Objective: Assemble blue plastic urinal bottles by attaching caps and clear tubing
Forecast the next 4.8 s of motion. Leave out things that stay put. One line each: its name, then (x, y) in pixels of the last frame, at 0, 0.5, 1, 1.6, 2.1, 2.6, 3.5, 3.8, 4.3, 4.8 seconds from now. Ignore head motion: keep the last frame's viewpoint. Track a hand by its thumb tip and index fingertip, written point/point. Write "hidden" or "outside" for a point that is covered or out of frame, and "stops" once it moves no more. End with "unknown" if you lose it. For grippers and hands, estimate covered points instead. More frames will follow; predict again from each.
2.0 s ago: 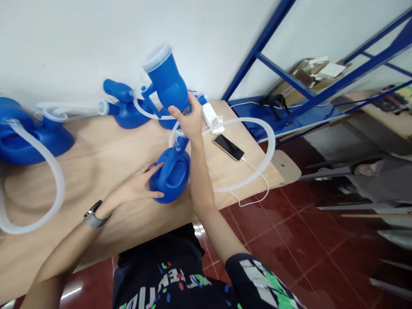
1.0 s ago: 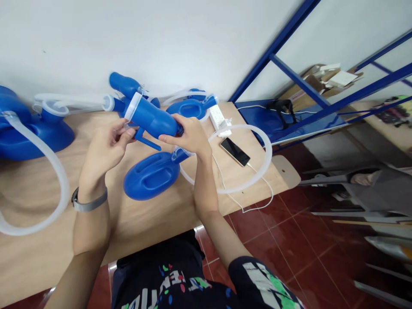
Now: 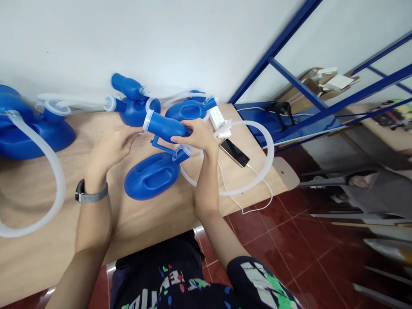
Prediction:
blue urinal funnel cup with handle: (166, 128) (152, 130) (151, 128) (160, 121) (164, 125) (178, 125) (136, 121) (138, 119) (142, 119) (142, 113)
clear tubing with connector cap: (263, 175) (271, 183) (286, 176) (284, 183) (278, 178) (281, 179) (282, 179) (262, 163) (255, 158) (286, 168)
translucent lid with strap: (147, 120) (131, 123) (130, 127) (130, 131) (127, 156) stops
white plastic ring: (149, 121) (133, 124) (136, 120) (139, 117) (145, 122) (141, 132) (126, 164) stops
left hand: (135, 138)/(144, 131) (141, 119)/(137, 109) (129, 116)/(136, 109) (123, 115)/(126, 120) (144, 127)/(143, 129) unknown
right hand: (165, 139)/(186, 136) (152, 145)/(161, 123) (150, 141)/(155, 117) (160, 137)/(165, 111) (160, 138)/(167, 117) (174, 139)/(177, 116) (163, 122)/(167, 108) (183, 100)/(180, 140) (168, 102)/(178, 124) (179, 92)/(176, 120)

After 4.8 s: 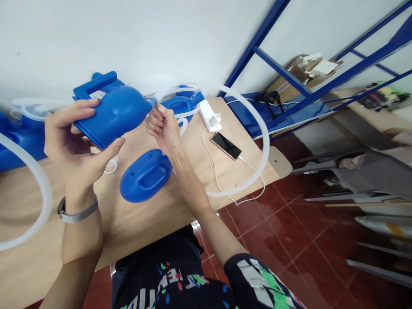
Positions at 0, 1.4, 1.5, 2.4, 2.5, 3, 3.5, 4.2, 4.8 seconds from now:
blue urinal funnel cup with handle: (114, 114) (155, 141) (158, 140) (137, 132) (132, 130) (125, 145) (119, 148) stops
blue urinal bottle: (146, 175) (146, 175) (146, 175) (146, 175) (146, 175) (146, 175) (146, 175) (145, 177) (132, 181)
clear tubing with connector cap: (265, 158) (367, 147) (338, 155) (261, 163) (273, 182) (241, 172) (243, 181) (240, 190) (212, 199)
white plastic ring: (174, 142) (174, 142) (174, 142) (174, 142) (174, 142) (174, 142) (174, 144) (174, 147) (165, 151)
left hand: (129, 142)/(95, 116) (134, 123)/(135, 134) (137, 123)/(137, 136) unknown
right hand: (160, 89)/(160, 118) (207, 92)/(192, 108) (210, 91)/(194, 105) (211, 80)/(207, 104) (206, 85)/(201, 107) (187, 126)/(192, 138) (158, 148)/(159, 144) (154, 125)/(157, 123) (168, 148)/(171, 145)

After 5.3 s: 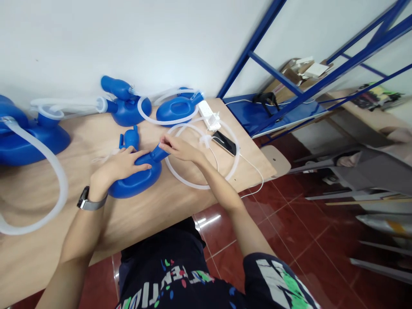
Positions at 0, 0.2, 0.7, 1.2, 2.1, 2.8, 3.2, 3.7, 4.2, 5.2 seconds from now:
blue urinal funnel cup with handle: (131, 140) (131, 140) (131, 140) (131, 140) (122, 128) (126, 115) (140, 125) (94, 126) (112, 148) (110, 151)
blue urinal bottle: (136, 173) (136, 174) (136, 174) (151, 158) (154, 150) (154, 150) (154, 150) (154, 150) (154, 150) (157, 155)
white plastic ring: (115, 160) (115, 160) (115, 160) (115, 160) (115, 160) (115, 160) (115, 160) (115, 160) (117, 166) (165, 111)
white plastic ring: (165, 147) (164, 148) (188, 126) (171, 167) (160, 125) (159, 114) (165, 122) (115, 119) (125, 145) (125, 144)
left hand: (151, 164)/(148, 151) (150, 164)/(147, 151) (148, 166)/(147, 153) (155, 138)/(148, 130) (125, 123)/(107, 113) (127, 131)/(103, 114) (155, 145)/(135, 116) (108, 134)/(85, 114) (124, 152)/(105, 148) (158, 152)/(160, 142)
right hand: (157, 144)/(162, 146) (159, 141)/(160, 143) (185, 121)/(180, 129) (161, 177)/(163, 177) (156, 138)/(151, 114) (156, 133)/(147, 98) (146, 136)/(146, 102) (117, 163)/(112, 149) (123, 167)/(118, 170) (165, 106)/(159, 111)

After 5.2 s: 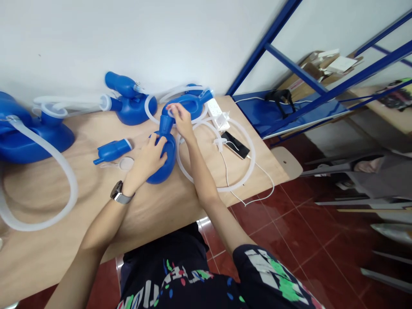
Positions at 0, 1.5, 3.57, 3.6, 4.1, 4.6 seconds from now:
blue urinal funnel cup with handle: (113, 151) (113, 151) (107, 140) (106, 141) (84, 117) (83, 122)
blue urinal bottle: (161, 157) (160, 159) (147, 153) stops
translucent lid with strap: (127, 164) (127, 164) (127, 164) (127, 164) (113, 165) (106, 180)
white plastic ring: (171, 110) (165, 119) (169, 120) stops
white plastic ring: (128, 144) (128, 144) (123, 137) (122, 140) (101, 106) (106, 112)
left hand: (162, 153)/(165, 142) (162, 155)/(168, 150) (116, 145)/(102, 134) (115, 146)/(101, 136) (101, 127)/(71, 107) (102, 135)/(78, 104)
right hand: (171, 105)/(165, 109) (158, 122)/(154, 117) (198, 129)/(198, 120) (198, 129)/(198, 120) (110, 177)/(107, 172) (117, 177)/(102, 190)

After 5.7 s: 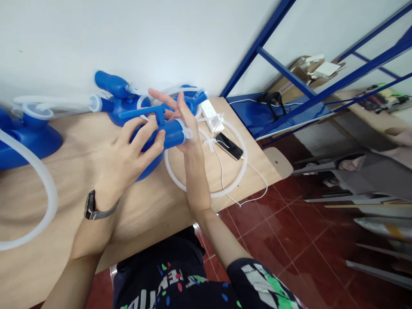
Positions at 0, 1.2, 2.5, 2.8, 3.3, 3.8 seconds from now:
blue urinal funnel cup with handle: (158, 135) (128, 128) (142, 143) (146, 147) (151, 150) (152, 157)
translucent lid with strap: (186, 130) hidden (170, 140) (173, 145) (178, 150) (180, 157)
white plastic ring: (183, 131) hidden (167, 141) (171, 146) (176, 151) (179, 158)
left hand: (151, 144)/(162, 134) (139, 146)/(121, 116) (144, 156)/(141, 134) (150, 157)/(149, 140) (153, 158)/(150, 139) (157, 167)/(158, 142)
right hand: (178, 80)/(142, 96) (139, 108)/(124, 80) (139, 126)/(146, 119) (149, 131)/(154, 125) (161, 134)/(159, 127) (158, 140)/(161, 131)

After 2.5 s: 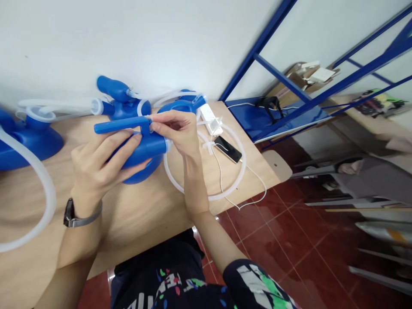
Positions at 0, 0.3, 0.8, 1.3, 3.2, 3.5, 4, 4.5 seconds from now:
blue urinal funnel cup with handle: (142, 144) (145, 149) (150, 152) (151, 158) (102, 151) (97, 150) stops
blue urinal bottle: (142, 170) (142, 170) (142, 170) (142, 170) (142, 170) (140, 160) (124, 168) (122, 175)
clear tubing with connector cap: (222, 196) (222, 196) (222, 196) (222, 196) hidden (222, 191) (214, 190) (213, 193)
translucent lid with strap: (169, 142) (171, 147) (177, 152) (179, 158) (114, 141) stops
white plastic ring: (162, 124) (162, 124) (162, 124) (162, 124) (162, 124) (159, 122) (145, 131) (152, 142)
white plastic ring: (166, 143) (170, 148) (175, 153) (177, 159) (112, 142) stops
left hand: (143, 158)/(141, 136) (149, 159)/(148, 142) (152, 160)/(149, 141) (156, 168)/(157, 144) (113, 141)/(100, 141) (147, 151)/(145, 141) (131, 157)/(129, 148) (133, 167)/(136, 153)
right hand: (139, 128)/(146, 122) (148, 134)/(153, 128) (160, 137)/(158, 130) (157, 142)/(160, 133) unknown

